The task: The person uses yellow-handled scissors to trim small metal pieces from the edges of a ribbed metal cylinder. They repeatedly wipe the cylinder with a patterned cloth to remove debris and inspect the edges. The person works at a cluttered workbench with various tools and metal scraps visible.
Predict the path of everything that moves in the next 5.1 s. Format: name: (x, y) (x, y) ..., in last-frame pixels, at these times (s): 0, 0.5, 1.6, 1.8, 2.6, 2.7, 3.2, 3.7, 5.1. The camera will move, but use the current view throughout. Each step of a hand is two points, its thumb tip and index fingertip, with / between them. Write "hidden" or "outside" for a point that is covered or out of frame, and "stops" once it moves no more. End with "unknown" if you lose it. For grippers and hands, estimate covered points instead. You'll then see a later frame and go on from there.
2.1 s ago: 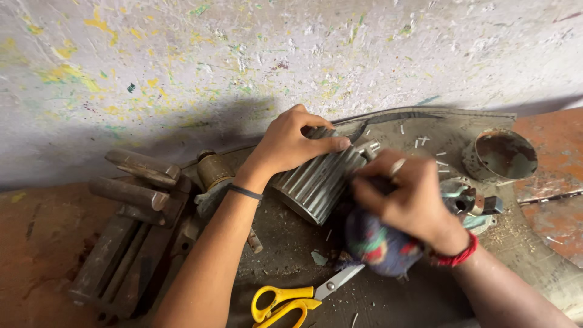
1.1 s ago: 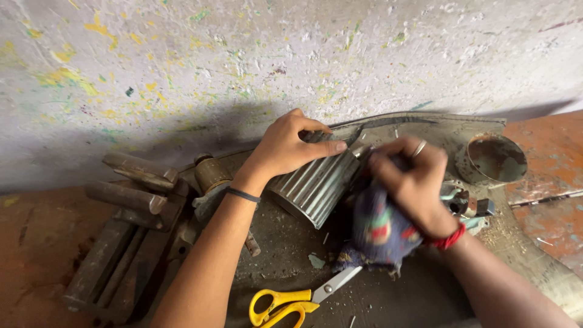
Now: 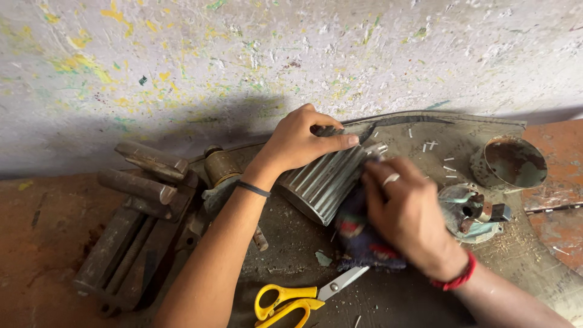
yellow-handled scissors: (309, 297) (309, 297) (309, 298) (311, 315) (298, 293) (297, 294) (298, 265) (511, 166) (459, 222)
dark blue patterned cloth: (364, 235) (368, 232) (376, 255) stops
right hand: (365, 178)/(367, 162) (371, 174)/(370, 155) (352, 288)/(360, 279) (348, 300)/(352, 282) (350, 297)/(344, 277) (350, 293)/(353, 281) (354, 263)/(338, 242) (432, 173)/(435, 163) (354, 200)/(356, 204)

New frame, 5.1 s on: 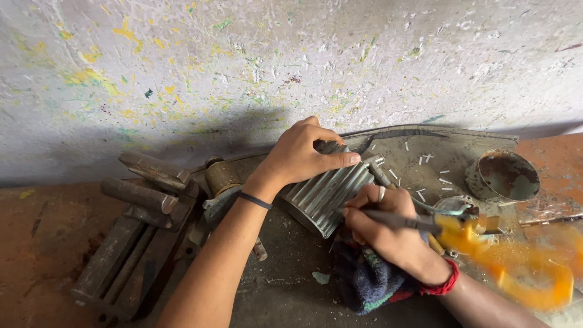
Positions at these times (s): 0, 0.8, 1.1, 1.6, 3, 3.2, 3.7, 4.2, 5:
yellow-handled scissors: (455, 232) (465, 222) (461, 245) (464, 227) (463, 231) (473, 214) (461, 232) (433, 249) (424, 253)
left hand: (354, 165)/(339, 147) (355, 168)/(340, 151) (357, 167)/(341, 150) (357, 167)/(341, 149) (357, 171)/(344, 150) (357, 171)/(346, 150) (351, 155)/(342, 146) (346, 147)/(338, 145) (344, 145)/(334, 145)
right hand: (352, 211)/(354, 215) (358, 204)/(358, 205) (361, 204)/(363, 205) (359, 204)/(362, 206) (377, 184)/(379, 185) (371, 186)/(375, 192) (372, 182)/(373, 183) (362, 185)/(365, 184) (364, 183)/(370, 184)

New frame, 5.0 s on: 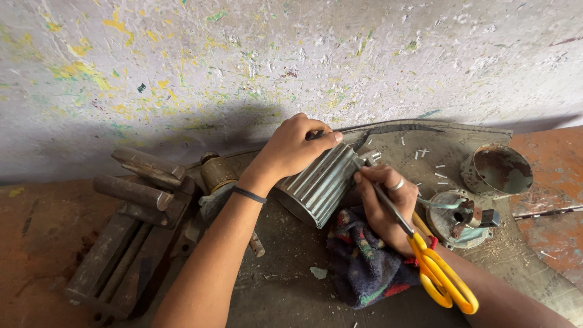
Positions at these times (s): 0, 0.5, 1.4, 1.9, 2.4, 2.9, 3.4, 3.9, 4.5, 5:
yellow-handled scissors: (418, 245) (418, 246) (442, 236) (462, 213) (450, 237) (433, 260) (436, 251) (428, 257) (416, 279) (438, 231)
left hand: (338, 140)/(329, 141) (339, 139)/(331, 139) (349, 158)/(336, 144) (350, 159)/(343, 147) (351, 160)/(344, 148) (350, 158)/(342, 147) (347, 152)/(340, 142) (346, 150)/(339, 141) stops
right hand: (359, 177)/(365, 179) (360, 178)/(364, 178) (363, 180)/(367, 185) (363, 188)/(367, 192) (355, 202)/(357, 206) (332, 223)/(340, 228) (335, 215)/(343, 219) (336, 204)/(339, 206) (330, 213)/(335, 216) (350, 188)/(352, 189)

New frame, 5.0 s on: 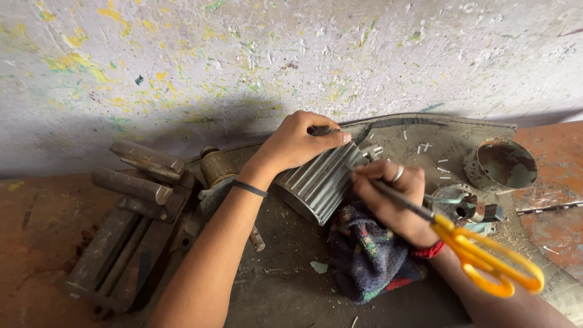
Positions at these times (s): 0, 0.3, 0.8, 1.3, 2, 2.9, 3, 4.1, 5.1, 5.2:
yellow-handled scissors: (443, 227) (433, 239) (452, 211) (433, 248) (447, 218) (445, 214) (443, 215) (425, 265) (439, 263) (437, 272)
left hand: (347, 141)/(339, 134) (346, 140)/(339, 135) (347, 141)/(340, 136) (345, 141)/(335, 135) (348, 142)/(337, 133) (347, 142)/(338, 135) (348, 142)/(339, 135) (348, 141)/(338, 135) (355, 158)/(353, 140) (357, 160)/(355, 143)
right hand: (353, 182)/(355, 184) (351, 188)/(355, 189) (363, 166)/(364, 168) (352, 186)/(356, 188) (355, 184)/(355, 184) (343, 194)/(344, 195) (342, 195)/(344, 197) (326, 216)/(327, 210) (339, 221)/(342, 221) (335, 225)/(337, 224)

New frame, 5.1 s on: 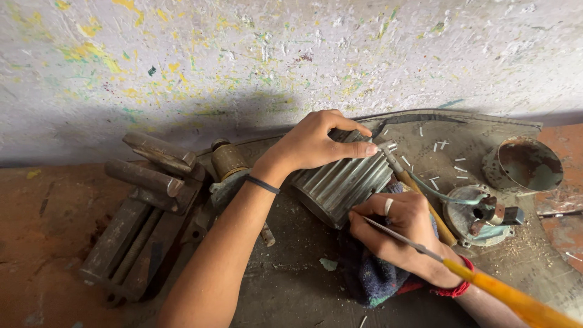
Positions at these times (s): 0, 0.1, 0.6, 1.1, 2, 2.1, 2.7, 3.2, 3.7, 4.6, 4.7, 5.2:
yellow-handled scissors: (455, 268) (453, 277) (457, 275) (449, 286) (455, 275) (455, 276) (470, 251) (431, 287) (421, 292) (423, 274) (422, 274) (416, 276)
ribbed metal cylinder: (341, 179) (340, 179) (338, 178) (338, 178) (338, 180) (338, 178) (336, 180) (335, 176) (337, 171) stops
left hand: (370, 156)/(367, 138) (372, 158)/(369, 140) (370, 154)/(366, 139) (369, 154)/(365, 140) (369, 156)/(365, 139) (369, 155)/(365, 138) (368, 153)/(365, 140) (363, 141)/(357, 136) (354, 126)/(348, 130) (352, 122)/(339, 130) stops
right hand: (351, 221)/(354, 221) (347, 225)/(349, 224) (346, 223)/(354, 226) (345, 222)/(352, 224) (358, 212)/(362, 211) (351, 219)/(354, 220) (367, 196)/(368, 197) (356, 203)/(357, 202) (337, 213)/(341, 207) (334, 203)/(338, 201) stops

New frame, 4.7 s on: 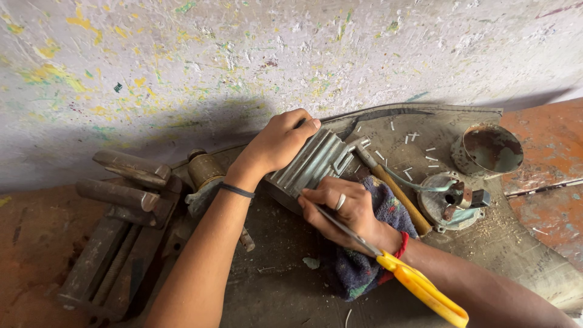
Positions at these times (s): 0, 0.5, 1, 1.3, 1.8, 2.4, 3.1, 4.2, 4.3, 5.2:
yellow-handled scissors: (388, 262) (383, 265) (390, 256) (393, 253) (385, 264) (382, 265) (396, 246) (258, 298) (258, 303) (256, 292)
dark blue patterned cloth: (362, 254) (362, 254) (362, 254) (362, 254) (362, 254) (362, 254) (362, 254) (362, 254) (362, 254) (348, 214)
ribbed metal cylinder: (309, 168) (306, 167) (308, 167) (309, 168) (308, 167) (307, 166) (305, 169) (307, 170) (307, 172) (297, 175)
right hand: (304, 202)/(308, 196) (302, 201)/(306, 196) (306, 194)/(308, 191) (310, 188)/(311, 186) (301, 200)/(305, 198) (301, 202)/(304, 199) (316, 186)/(315, 182) (311, 261)/(309, 253) (324, 256)/(311, 249) (330, 157)/(336, 130)

